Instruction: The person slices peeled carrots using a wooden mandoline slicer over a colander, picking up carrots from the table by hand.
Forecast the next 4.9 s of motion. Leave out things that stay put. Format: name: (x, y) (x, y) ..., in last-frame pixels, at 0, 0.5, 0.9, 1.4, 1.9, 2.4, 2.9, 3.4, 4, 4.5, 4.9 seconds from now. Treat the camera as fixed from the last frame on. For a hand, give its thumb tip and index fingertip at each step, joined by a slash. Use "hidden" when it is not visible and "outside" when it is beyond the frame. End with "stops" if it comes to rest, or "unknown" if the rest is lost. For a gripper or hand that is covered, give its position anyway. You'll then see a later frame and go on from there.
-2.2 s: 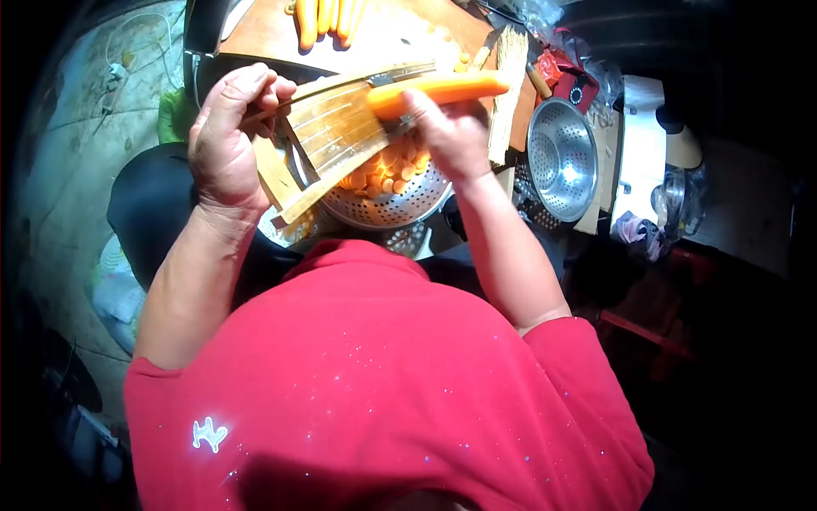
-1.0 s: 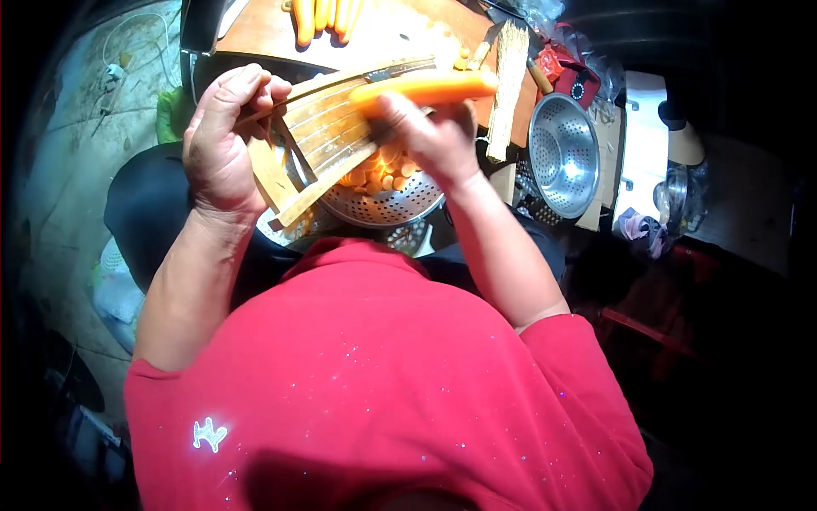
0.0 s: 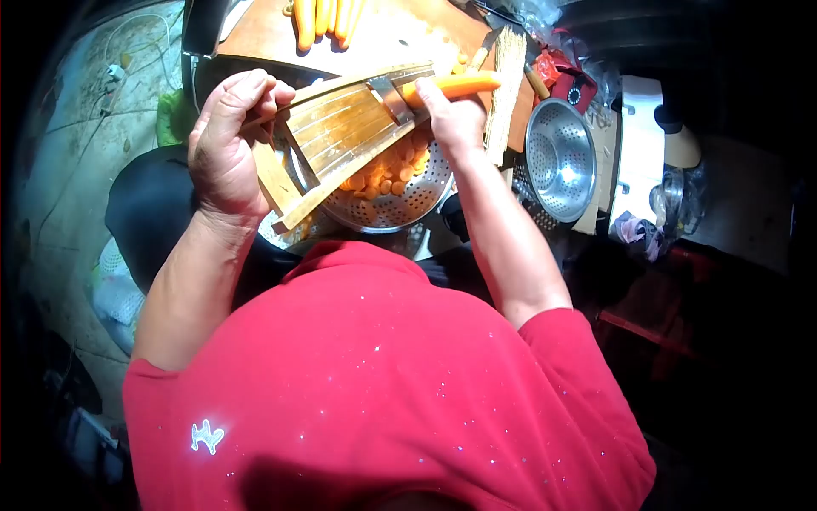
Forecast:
wooden mandoline slicer: (337, 134) (336, 132) (333, 131) (336, 131) (335, 134) (341, 133) (341, 130) (359, 131) (354, 113) (354, 132) (352, 151)
peeled carrot: (451, 87) (429, 101) (427, 102) (449, 90) (408, 116) (428, 105) (440, 90) (450, 86) (398, 94) (419, 97) (415, 109)
left hand: (246, 79)/(261, 86) (245, 78)/(264, 85) (243, 76)/(260, 86) (245, 74)/(266, 70) (245, 77)/(265, 76) (250, 77)/(268, 83) (246, 79)/(263, 90) (251, 93)/(266, 108) (249, 69)/(264, 87) (253, 98)/(267, 98) (253, 123)/(267, 124)
right hand: (419, 85)/(421, 90) (385, 109)/(391, 103) (382, 111)/(390, 104) (420, 91)/(427, 93) (390, 127)/(404, 104) (409, 108)/(414, 97) (421, 93)/(427, 89) (424, 84)/(432, 86) (365, 105)/(387, 95) (389, 102)/(404, 96) (384, 116)/(396, 111)

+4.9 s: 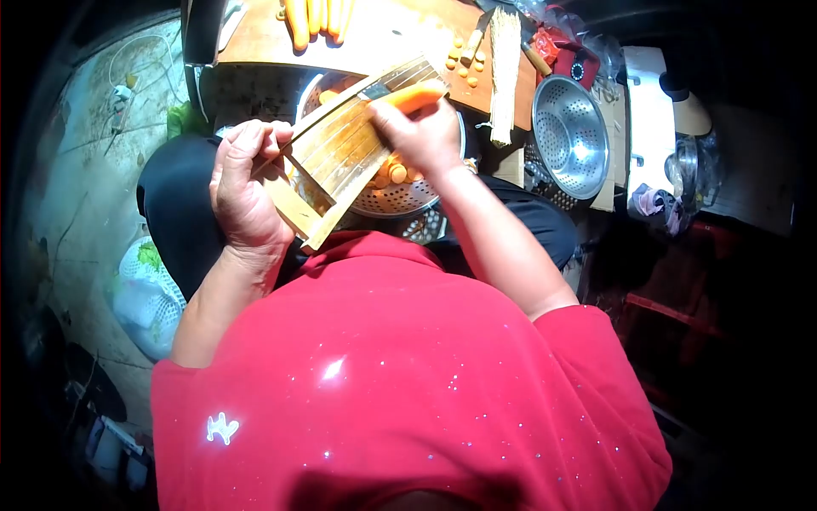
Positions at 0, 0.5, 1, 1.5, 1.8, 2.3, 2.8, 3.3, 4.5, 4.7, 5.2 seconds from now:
wooden mandoline slicer: (343, 144) (346, 153) (346, 154) (342, 157) stops
peeled carrot: (410, 98) (424, 95) (432, 87) (415, 99) (420, 93) (426, 93) (399, 115) (386, 126) (425, 100) (419, 100) (414, 95)
left hand: (249, 130)/(262, 129) (246, 137)/(260, 134) (247, 141)/(263, 151) (245, 144)/(259, 147) stops
right hand: (379, 109)/(392, 103) (424, 92)/(433, 84) (427, 80)/(440, 75) (408, 96)/(422, 89) (416, 87)/(427, 88) (415, 92)/(432, 90) (383, 119)/(401, 114) (370, 132)/(388, 119) (408, 106)/(420, 100) (421, 102)/(427, 89) (409, 92)/(416, 94)

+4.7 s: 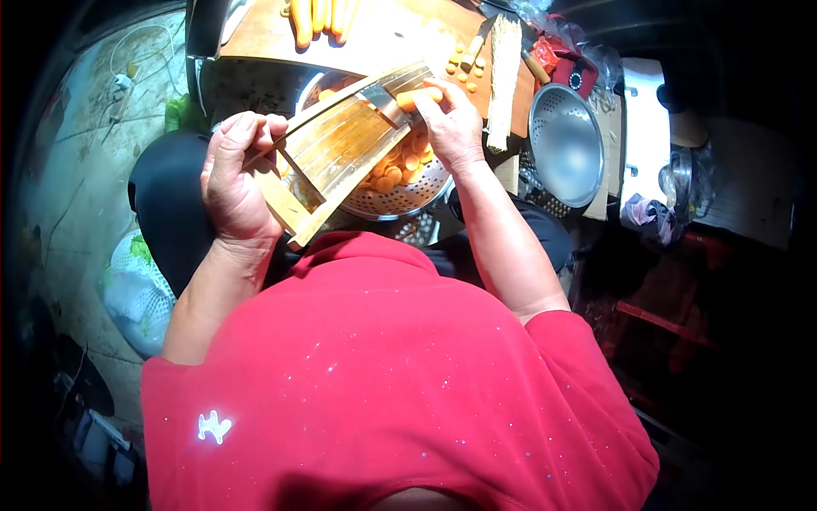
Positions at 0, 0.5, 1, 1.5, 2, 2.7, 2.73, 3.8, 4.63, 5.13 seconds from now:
peeled carrot: (419, 97) (414, 91) (414, 90) (395, 110) (377, 125) (410, 100) (410, 100) (376, 119) (366, 130) (404, 104)
right hand: (421, 98)/(427, 87) (409, 87)/(416, 91) (413, 91)/(418, 98) (387, 112)/(397, 113) (368, 128)/(384, 121) (420, 96)/(421, 96) (419, 97)/(420, 98) (380, 116)/(400, 122) (375, 120)/(397, 129) (406, 94)/(422, 113)

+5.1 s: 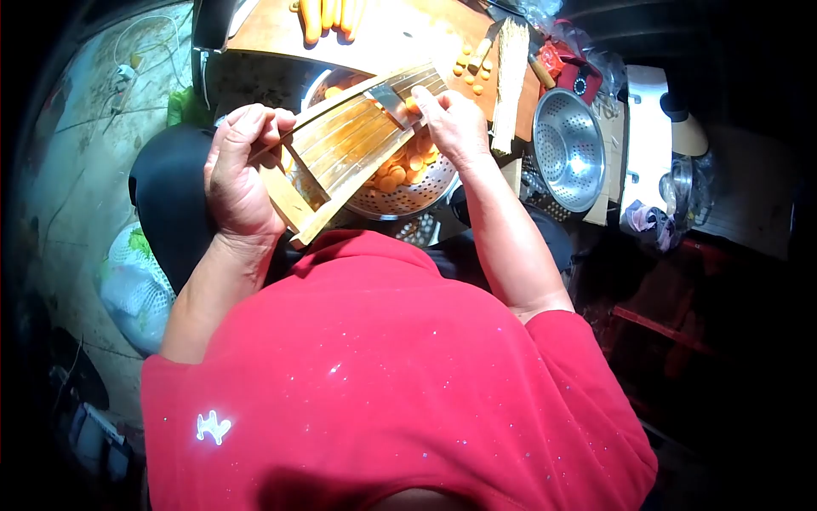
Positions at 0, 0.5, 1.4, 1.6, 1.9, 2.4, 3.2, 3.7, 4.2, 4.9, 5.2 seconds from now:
wooden mandoline slicer: (346, 142) (345, 142) (344, 142) (346, 143) (347, 144) (350, 133) (346, 71) (284, 41) (290, 35) stops
peeled carrot: (412, 105) (398, 117) (395, 117) (390, 123) (395, 119) hidden hidden hidden hidden hidden hidden
right hand: (416, 96)/(430, 115) (405, 113)/(410, 114) (404, 118)/(411, 118) (395, 127)/(405, 126) (405, 118)/(412, 120) (425, 97)/(431, 97) (439, 98)/(442, 97) (401, 75)/(410, 61) (356, 119)/(354, 99) (399, 139)/(409, 118) (369, 127)/(394, 106)

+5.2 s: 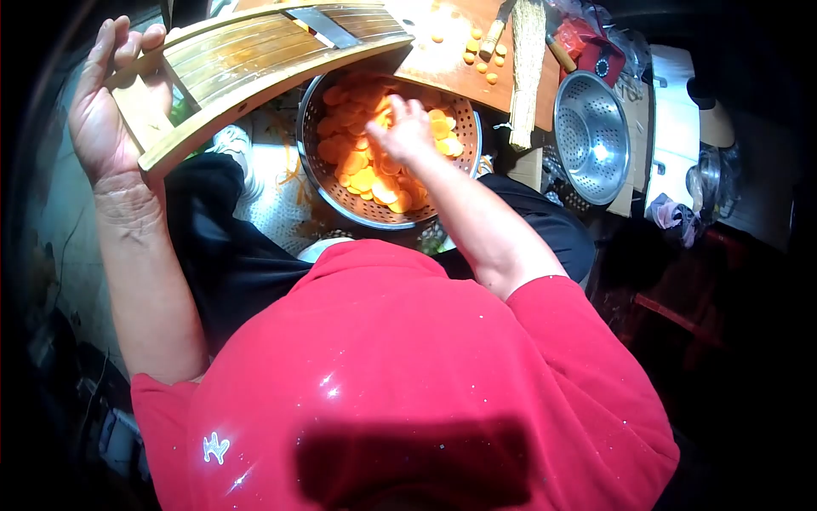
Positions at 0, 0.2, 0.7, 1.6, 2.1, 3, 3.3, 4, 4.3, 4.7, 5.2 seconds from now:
wooden mandoline slicer: (251, 61) (261, 58) (264, 62) (328, 135) (290, 135) (293, 114) (313, 135) (305, 144) stops
peeled carrot: (334, 3) (334, 3) (334, 3) (334, 3) (334, 3) outside (469, 36) (445, 45) (444, 50) (463, 50) (469, 53)
left hand: (100, 46)/(128, 27) (116, 30)/(139, 19) (121, 29)/(146, 17) (179, 88)/(195, 102) (188, 102)/(200, 95) (177, 98)/(191, 110) (180, 103)/(199, 108) (182, 97)/(198, 94) (183, 98)/(199, 94) (186, 100)/(202, 99) (188, 104)/(203, 101)
right hand: (373, 128)/(399, 102) (339, 171)/(356, 145) (377, 127)/(397, 99) (384, 221)/(390, 197) (400, 26)/(398, 10) outside (502, 27)/(500, 10) (424, 51)/(421, 33) (401, 55)/(409, 48) (430, 57)/(440, 51) (432, 65)/(440, 58)

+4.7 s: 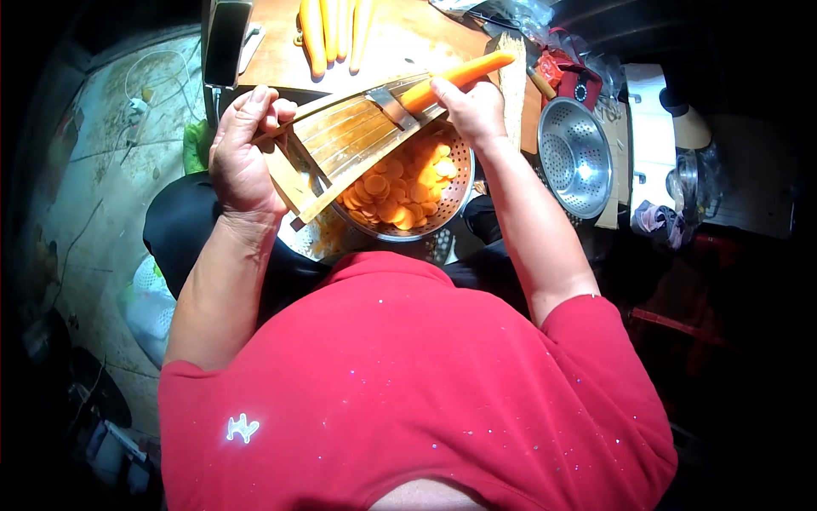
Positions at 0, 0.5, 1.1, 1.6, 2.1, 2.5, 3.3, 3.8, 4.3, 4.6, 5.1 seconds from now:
peeled carrot: (456, 79) (460, 81) (443, 91) (456, 89) (424, 107) (419, 106) (427, 101) (446, 91) (430, 100) (438, 96) (417, 114)
right hand: (431, 85)/(438, 82) (432, 91)/(438, 87) (416, 101)/(424, 95) (428, 96)/(428, 95) (396, 117)/(398, 107) (386, 118)/(391, 104) (387, 117)/(391, 114) (404, 103)/(404, 109) (391, 112)/(392, 113) (400, 104)/(398, 113) (374, 128)/(385, 113)

